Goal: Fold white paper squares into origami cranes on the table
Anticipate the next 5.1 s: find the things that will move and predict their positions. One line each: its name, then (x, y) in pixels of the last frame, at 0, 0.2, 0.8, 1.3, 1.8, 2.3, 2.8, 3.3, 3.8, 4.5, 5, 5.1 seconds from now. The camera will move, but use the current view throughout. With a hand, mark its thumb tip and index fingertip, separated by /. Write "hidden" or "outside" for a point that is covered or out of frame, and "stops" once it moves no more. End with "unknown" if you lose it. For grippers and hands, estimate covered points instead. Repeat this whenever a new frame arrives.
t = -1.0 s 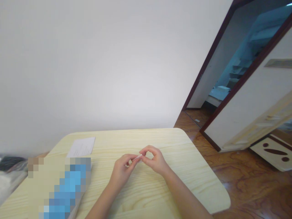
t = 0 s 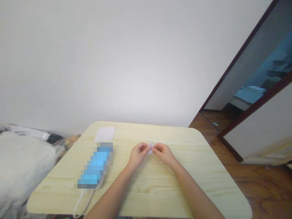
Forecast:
partly folded white origami paper: (151, 148) (150, 149) (151, 145) (151, 146) (152, 147) (152, 150) (153, 153) (153, 151) (153, 151) (156, 153) stops
left hand: (151, 147)/(150, 148) (151, 146)/(150, 148) (150, 146)/(148, 145) (149, 145)/(151, 144) (151, 149)/(150, 145) (148, 149)/(149, 149) (152, 156)/(154, 154) (151, 153)/(152, 151) (151, 151)/(150, 149) (153, 156)/(156, 148) (155, 160)/(156, 148) (155, 160)/(157, 149)
right hand: (152, 149)/(152, 151) (151, 149)/(151, 149) (153, 147)/(155, 145) (156, 148)/(153, 148) (154, 148)/(152, 147) (155, 148)/(153, 148) (157, 154)/(153, 153) (156, 150)/(154, 151) (156, 148)/(157, 150) (156, 149)/(159, 146) (155, 151)/(161, 146) (155, 152)/(161, 145)

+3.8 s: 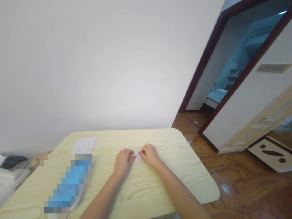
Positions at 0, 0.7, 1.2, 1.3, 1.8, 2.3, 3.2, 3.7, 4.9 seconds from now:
partly folded white origami paper: (137, 156) (140, 158) (141, 156) (141, 156) (140, 155) (131, 161) (132, 160) (132, 159) (132, 157)
left hand: (135, 156)/(134, 154) (137, 160)/(140, 152) (139, 165)/(140, 152) (139, 165)/(141, 153) (139, 165)/(139, 153) (131, 168)/(132, 160) (131, 163)/(133, 164) (130, 161)/(131, 164) (130, 160)/(130, 160)
right hand: (140, 152)/(141, 154) (140, 153)/(144, 150) (140, 155)/(145, 149) (140, 156)/(145, 149) (148, 160)/(148, 153) (136, 163)/(135, 162) (135, 164)/(135, 163) (136, 160)/(136, 161) (136, 159)/(137, 158)

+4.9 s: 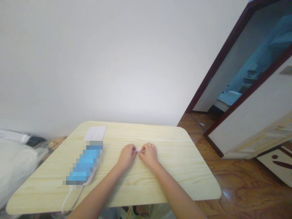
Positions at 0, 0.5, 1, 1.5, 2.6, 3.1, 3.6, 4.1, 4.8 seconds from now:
left hand: (136, 151)/(136, 151) (137, 152)/(136, 148) (138, 151)/(132, 149) (139, 156)/(141, 156) (131, 157)/(140, 154) (138, 155)/(139, 154) (139, 154)/(140, 155) (137, 153)/(138, 153) (137, 152)/(137, 153)
right hand: (142, 151)/(142, 150) (142, 151)/(143, 147) (144, 151)/(142, 146) (142, 161)/(142, 160) (140, 156)/(139, 155) (141, 152)/(141, 153) (141, 154)/(141, 154) (141, 152)/(142, 153) (141, 152)/(143, 150)

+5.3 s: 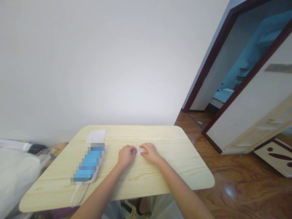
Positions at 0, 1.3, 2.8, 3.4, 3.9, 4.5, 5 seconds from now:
left hand: (135, 151)/(136, 150) (138, 155)/(141, 156) (138, 152)/(137, 153) (138, 153)/(137, 154) (138, 153)/(136, 152) (137, 153)/(136, 150) (140, 156)/(142, 155)
right hand: (142, 152)/(140, 147) (143, 150)/(142, 148) (142, 152)/(143, 153) (142, 152)/(143, 153) (142, 153)/(143, 151) (145, 152)/(143, 148) (146, 156)/(145, 157)

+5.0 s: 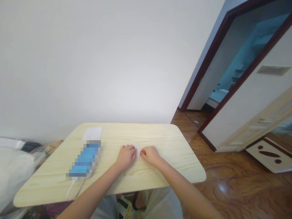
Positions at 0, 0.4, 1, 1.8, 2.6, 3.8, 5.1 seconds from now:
right hand: (141, 153)/(141, 155) (142, 152)/(139, 151) (139, 153)/(139, 153) (140, 150)/(140, 151) (140, 150)/(140, 152) (140, 153)/(142, 149) (140, 150)/(139, 147)

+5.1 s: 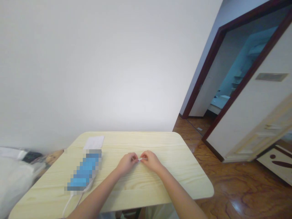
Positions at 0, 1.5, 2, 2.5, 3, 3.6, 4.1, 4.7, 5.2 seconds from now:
partly folded white origami paper: (140, 159) (140, 148) (141, 148) (142, 148) (141, 147) (140, 147) (141, 147) stops
left hand: (138, 160)/(137, 161) (141, 151)/(142, 150) (141, 151)/(142, 151) (141, 152)/(143, 151) (140, 150)/(142, 149) (140, 151)/(141, 149) (141, 151)/(141, 151) stops
right hand: (142, 160)/(141, 157) (144, 151)/(143, 151) (145, 150)/(144, 150) (145, 149)/(144, 149) (145, 148)/(144, 149) (144, 150)/(143, 150) (145, 151)/(143, 151) (146, 152)/(145, 152) (144, 154)/(144, 152)

